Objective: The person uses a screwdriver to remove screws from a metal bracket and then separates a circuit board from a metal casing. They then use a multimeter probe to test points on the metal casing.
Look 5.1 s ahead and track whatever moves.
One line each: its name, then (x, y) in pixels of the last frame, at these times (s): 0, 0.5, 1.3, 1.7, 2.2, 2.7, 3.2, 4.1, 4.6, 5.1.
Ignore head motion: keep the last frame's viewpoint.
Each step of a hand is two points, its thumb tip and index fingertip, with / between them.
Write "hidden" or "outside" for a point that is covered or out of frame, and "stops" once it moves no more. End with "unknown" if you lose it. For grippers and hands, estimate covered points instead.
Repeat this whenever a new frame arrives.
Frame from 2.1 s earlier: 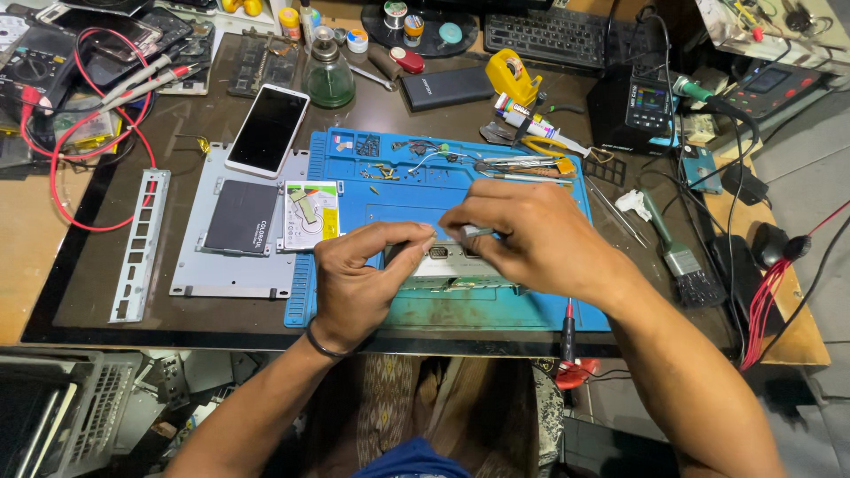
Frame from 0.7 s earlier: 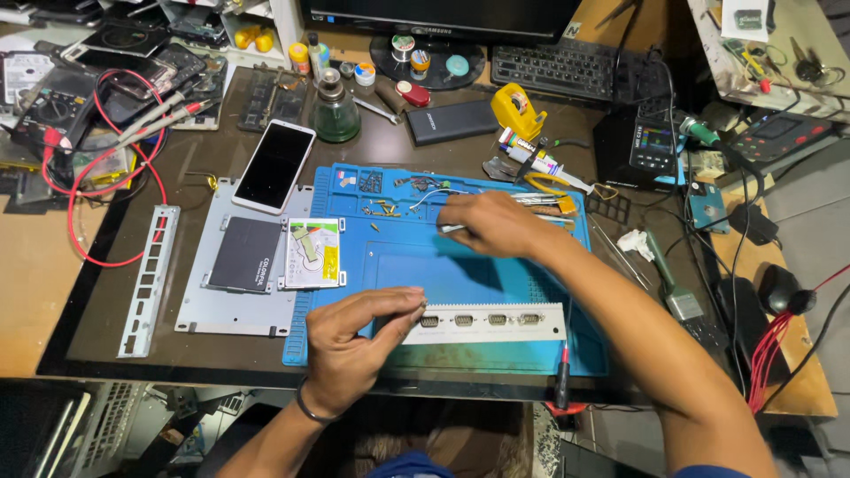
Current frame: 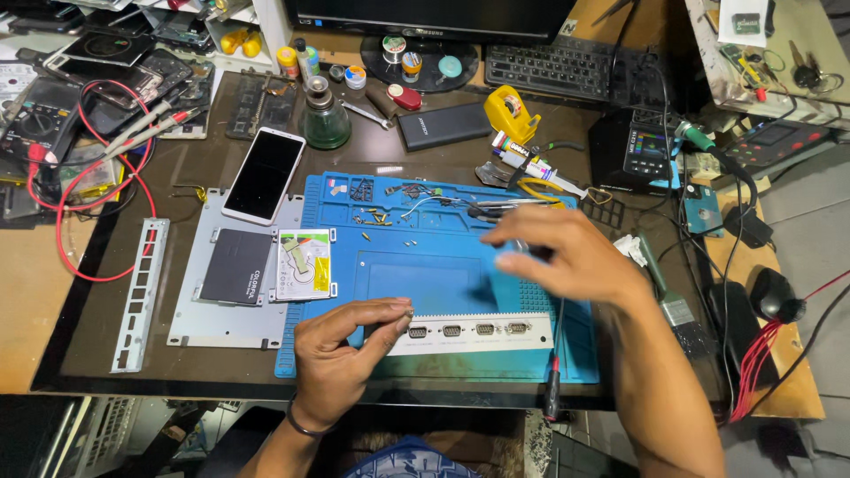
slim silver nut driver: (521, 247) (555, 336) (556, 336) (555, 338) (559, 340) (554, 334) (558, 367) (511, 358) (447, 243) (438, 244)
left hand: (407, 323)/(404, 315) (403, 249)/(402, 243) (421, 233)/(424, 231) (455, 231)/(446, 234) (384, 266)/(385, 261) (386, 255)/(392, 252) (406, 364)/(418, 320) (404, 351)/(413, 317) (404, 342)/(403, 292) (407, 343)/(401, 305)
right hand: (498, 263)/(486, 246) (527, 357)/(520, 305) (526, 347)/(521, 307) (524, 348)/(520, 305) (528, 348)/(527, 319) (531, 323)/(519, 323) (538, 333)/(532, 343) (524, 349)/(507, 326) (441, 251)/(447, 247) (440, 247)/(437, 245)

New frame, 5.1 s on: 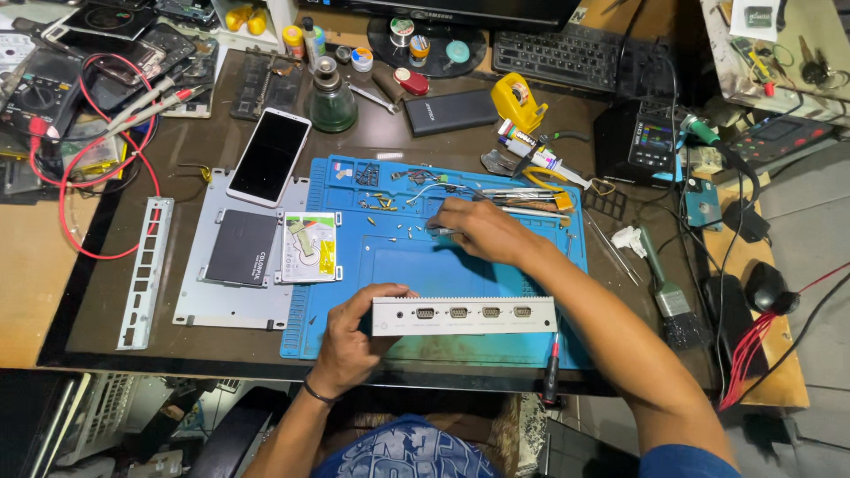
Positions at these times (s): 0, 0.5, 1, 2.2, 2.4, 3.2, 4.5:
silver metal casing: (464, 316) (458, 277) (432, 314) (438, 308) stops
green circuit board: hidden (456, 300) (431, 320) (436, 314) stops
slim silver nut driver: (444, 231) (605, 249) (550, 276) (503, 295) stops
left hand: (412, 327)/(407, 290) (409, 271)/(400, 263) (377, 281)/(373, 293) (375, 269)/(366, 258) (386, 271)/(366, 255) (395, 372)/(407, 262) (396, 358)/(390, 359)
right hand: (445, 234)/(442, 232) (586, 268)/(580, 236) (519, 281)/(528, 257) (499, 315)/(507, 290) (492, 322)/(510, 292) (461, 362)/(478, 326) (466, 361)/(470, 346)

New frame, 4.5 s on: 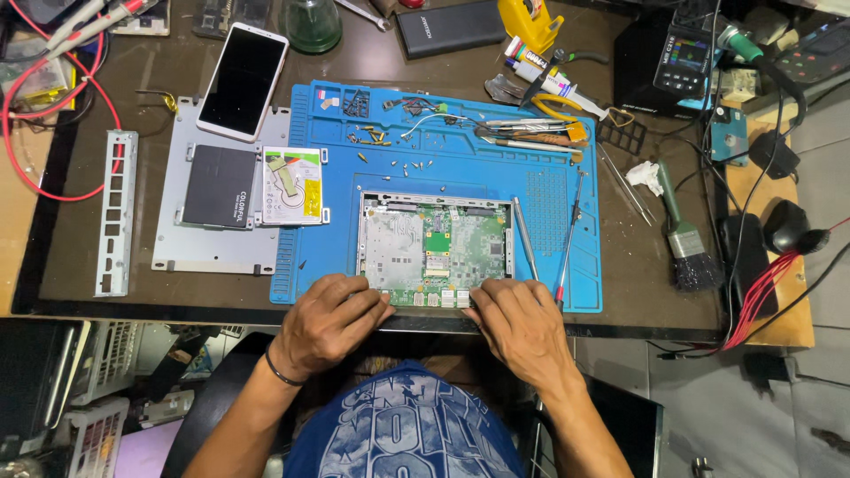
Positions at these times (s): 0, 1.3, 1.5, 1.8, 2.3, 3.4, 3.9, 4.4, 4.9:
green circuit board: (436, 258) (428, 257) (429, 258) (429, 258) (427, 259) (425, 263) (422, 272) (397, 230) (427, 196)
left hand: (391, 303)/(385, 305) (386, 304)/(383, 298) (384, 308)/(385, 300) (382, 306)/(384, 300) (384, 305)/(384, 294) (394, 326)/(362, 268) (366, 294)/(349, 286) (306, 296)/(296, 267) (282, 236)/(321, 197)
right hand: (466, 306)/(470, 290) (432, 274)/(425, 250) (433, 276)/(424, 254) (431, 276)/(424, 254) (430, 276)/(423, 253) (435, 287)/(425, 264) (431, 297)/(420, 270) (409, 257)/(398, 223) (435, 217)/(428, 186)

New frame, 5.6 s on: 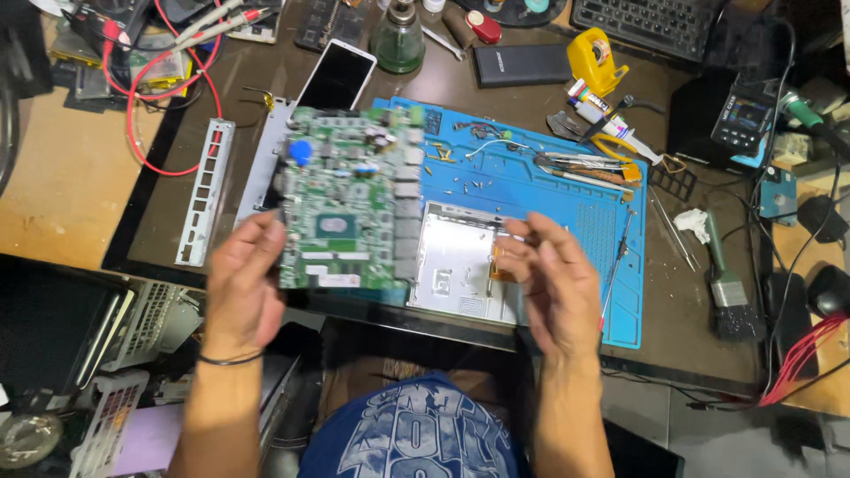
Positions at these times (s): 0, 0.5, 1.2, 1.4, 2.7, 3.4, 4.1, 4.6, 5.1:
green circuit board: (351, 200) (307, 193) stops
long screwdriver with red and black handle: (610, 289) (610, 289) (610, 300) (607, 309) (582, 182) (627, 224) (671, 273) (648, 290) (693, 300)
left hand: (273, 217)/(289, 213) (250, 212)/(250, 205) (249, 211)/(241, 202) (252, 212)/(241, 197) (419, 225)/(427, 217) (491, 198)/(484, 158) (519, 241)/(530, 231) (516, 252)/(521, 240) (499, 263)/(502, 259)
right hand: (544, 250)/(533, 218) (643, 291)/(639, 280) (583, 335)/(611, 357) (590, 349)/(608, 370) (623, 194)/(649, 206) (702, 242)/(735, 254) (749, 292)/(778, 290) (708, 321)/(751, 310) (767, 330)/(815, 336)

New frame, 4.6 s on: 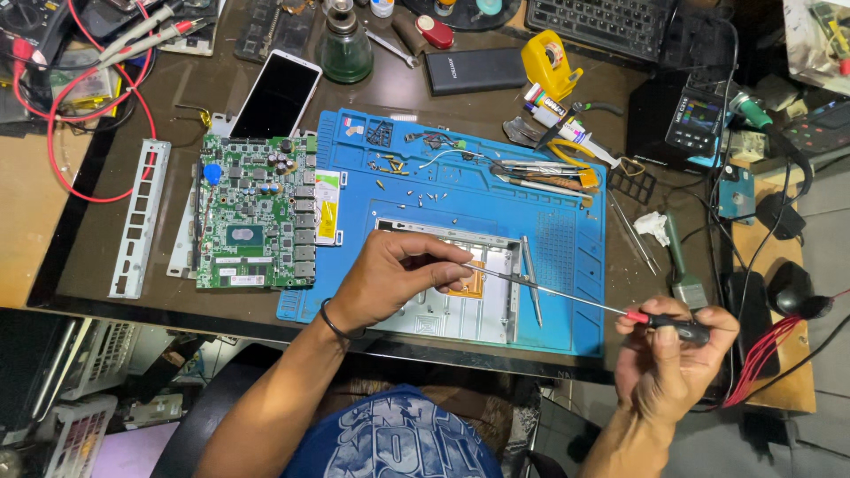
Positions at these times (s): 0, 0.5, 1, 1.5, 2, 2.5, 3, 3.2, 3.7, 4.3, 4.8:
long screwdriver with red and black handle: (598, 305) (641, 318) (614, 306) (604, 304) (559, 271) (569, 267) (578, 272) (568, 271) (553, 272) (564, 267) (556, 258)
left hand: (462, 271)/(469, 258) (448, 282)/(451, 277) (425, 275)/(419, 271) (422, 277)/(416, 274) (447, 257)/(478, 258) (546, 289)/(537, 268) (544, 292)/(534, 273) (538, 282)/(542, 279) (540, 293)/(543, 265) (531, 279)/(537, 274) (494, 245)/(497, 237)
right hand: (663, 332)/(704, 318) (718, 340)/(765, 345) (665, 313)/(727, 324) (655, 312)/(713, 317) (601, 281)/(605, 248) (569, 274)/(670, 248) (579, 273)/(691, 275) (650, 282)/(607, 243) (571, 258)/(671, 275) (629, 284)/(600, 244) (630, 257)/(598, 237)

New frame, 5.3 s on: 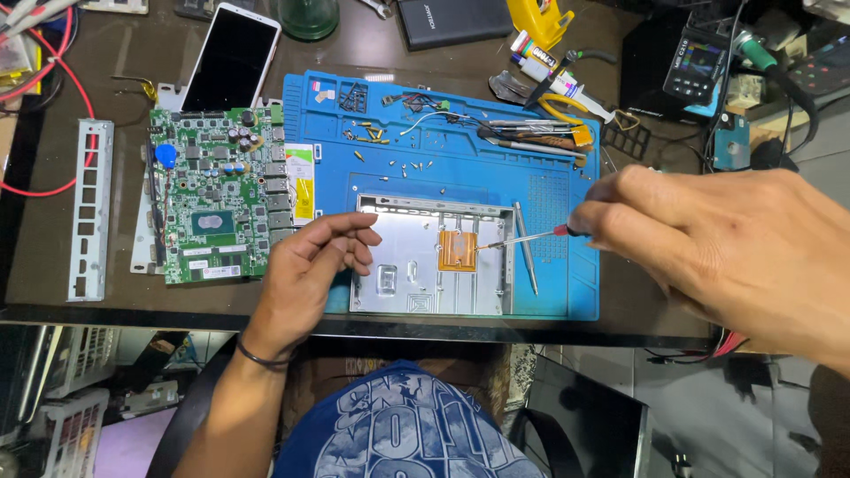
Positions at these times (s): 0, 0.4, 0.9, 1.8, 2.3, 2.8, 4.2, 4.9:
long screwdriver with red and black handle: (545, 235) (541, 236) (526, 235) (527, 219) (568, 248) (626, 288) (604, 291) (606, 286)
left hand: (347, 237)/(371, 222) (360, 233)/(376, 224) (371, 242)/(376, 236) (384, 238)/(385, 233) (396, 255)/(397, 245) (433, 273)/(442, 264) (413, 245)/(425, 239) (418, 276)/(417, 217)
right hand: (678, 235)/(591, 218) (605, 253)/(608, 220) (579, 251)/(565, 237) (705, 196)/(629, 221) (779, 232)/(712, 226) outside/(824, 329) (801, 351)/(779, 314) (688, 305)/(749, 310)

